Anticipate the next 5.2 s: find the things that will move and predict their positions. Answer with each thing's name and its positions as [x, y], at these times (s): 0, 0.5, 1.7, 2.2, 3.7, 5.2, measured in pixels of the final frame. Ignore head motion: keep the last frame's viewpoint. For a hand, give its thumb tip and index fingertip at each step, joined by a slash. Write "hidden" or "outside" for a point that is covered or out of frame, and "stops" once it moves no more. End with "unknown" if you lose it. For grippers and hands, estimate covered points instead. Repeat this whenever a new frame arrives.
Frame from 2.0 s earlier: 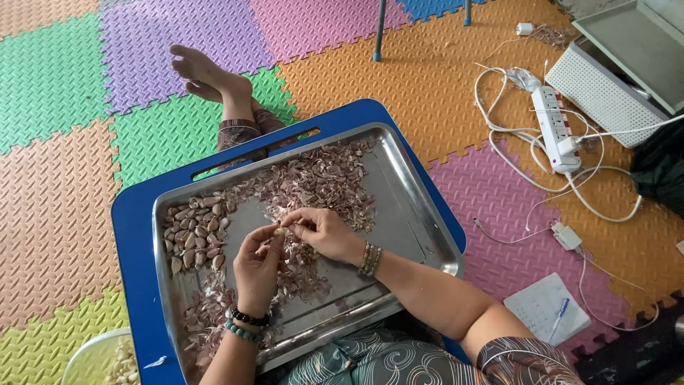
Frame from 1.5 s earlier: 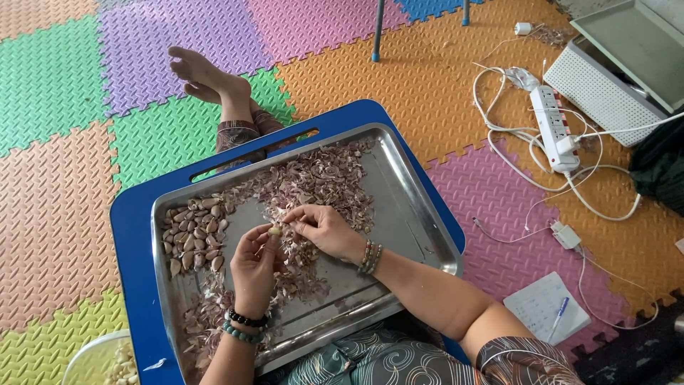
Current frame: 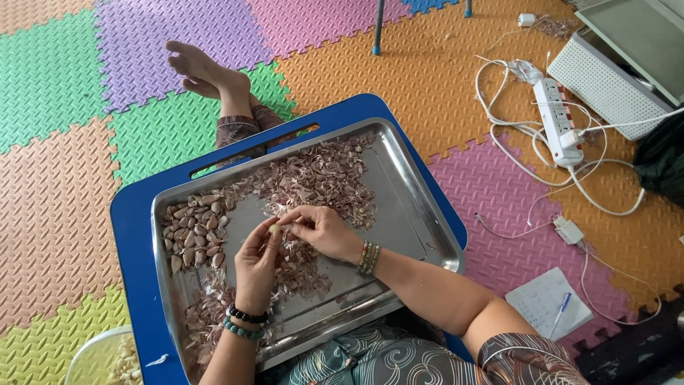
left hand: [276, 234]/[274, 222] [277, 236]/[273, 224] [268, 235]/[268, 222] [267, 235]/[268, 226] [260, 231]/[269, 223] [270, 233]/[269, 230]
right hand: [290, 226]/[280, 223] [285, 228]/[275, 220] [276, 235]/[268, 222] [279, 222]/[272, 219] [287, 216]/[281, 214] [279, 229]/[271, 224]

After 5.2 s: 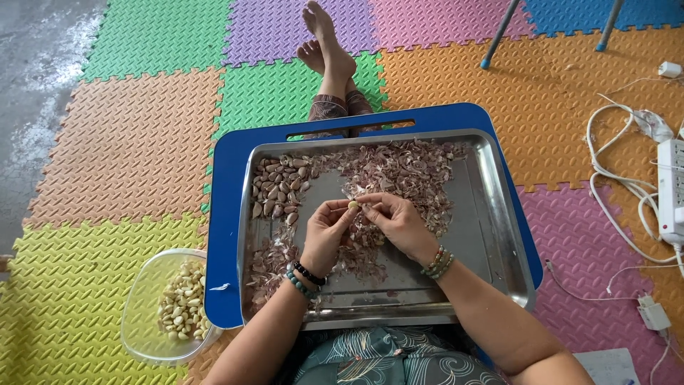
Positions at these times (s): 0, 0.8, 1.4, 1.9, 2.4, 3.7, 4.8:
garlic clove: [354, 205] [352, 205] [352, 202] [307, 187] hidden hidden hidden
garlic clove: hidden hidden hidden hidden hidden [367, 186] [351, 200]
left hand: [353, 209]/[351, 206] [350, 208]/[349, 202] [346, 204]/[354, 203] [299, 191]/[309, 189] [187, 260]/[186, 257] [363, 189]/[358, 190] [351, 207]/[348, 199]
right hand: [366, 208]/[359, 200] [363, 206]/[357, 200] [367, 203]/[360, 194] [368, 207]/[360, 202] [359, 230]/[346, 223] [383, 190]/[374, 183] [357, 206]/[352, 199]

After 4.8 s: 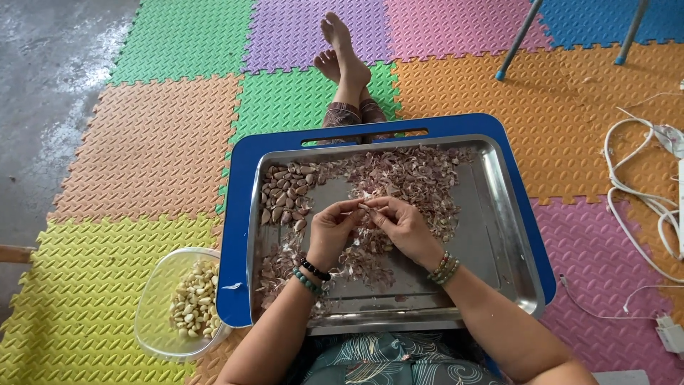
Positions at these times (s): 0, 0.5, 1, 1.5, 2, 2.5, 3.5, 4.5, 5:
garlic clove: [362, 204] [359, 200] [365, 203] [365, 203] [367, 206] [380, 218] [368, 205] stops
left hand: [362, 211]/[360, 204] [356, 204]/[356, 202] [364, 208]/[359, 206] [362, 208]/[363, 206] [364, 209]/[366, 211] [378, 220]/[381, 220] [364, 208]/[363, 205] [363, 209]/[357, 198] [364, 210]/[359, 203]
right hand: [369, 211]/[364, 203] [374, 210]/[367, 199] [375, 208]/[367, 201] [376, 206]/[367, 200] [375, 207]/[368, 204] [394, 194]/[387, 189] [377, 205]/[371, 203] stops

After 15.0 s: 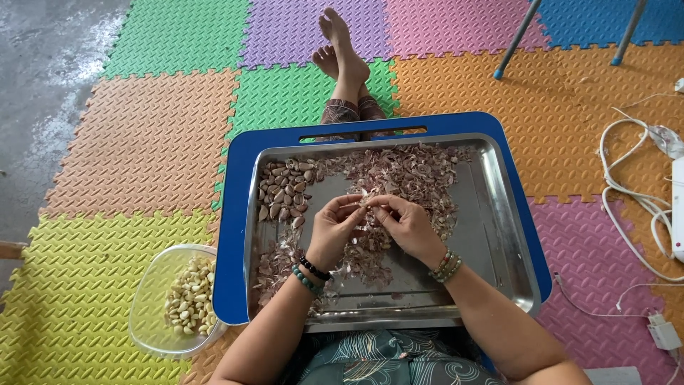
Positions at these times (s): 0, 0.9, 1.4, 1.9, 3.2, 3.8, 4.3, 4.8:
garlic clove: hidden hidden hidden hidden hidden hidden [347, 196] [365, 188]
left hand: [365, 208]/[360, 198] [367, 213]/[366, 202] [368, 212]/[361, 203] [368, 210]/[363, 204] [258, 182]/[252, 168] [258, 195]/[255, 185] [345, 198]/[345, 199] [365, 189]/[360, 184]
right hand: [374, 206]/[366, 204] [375, 210]/[368, 207] [375, 211]/[368, 203] [376, 205]/[368, 201] [370, 221]/[365, 218] [376, 212]/[368, 208] [379, 208]/[372, 204] [381, 200]/[378, 196]

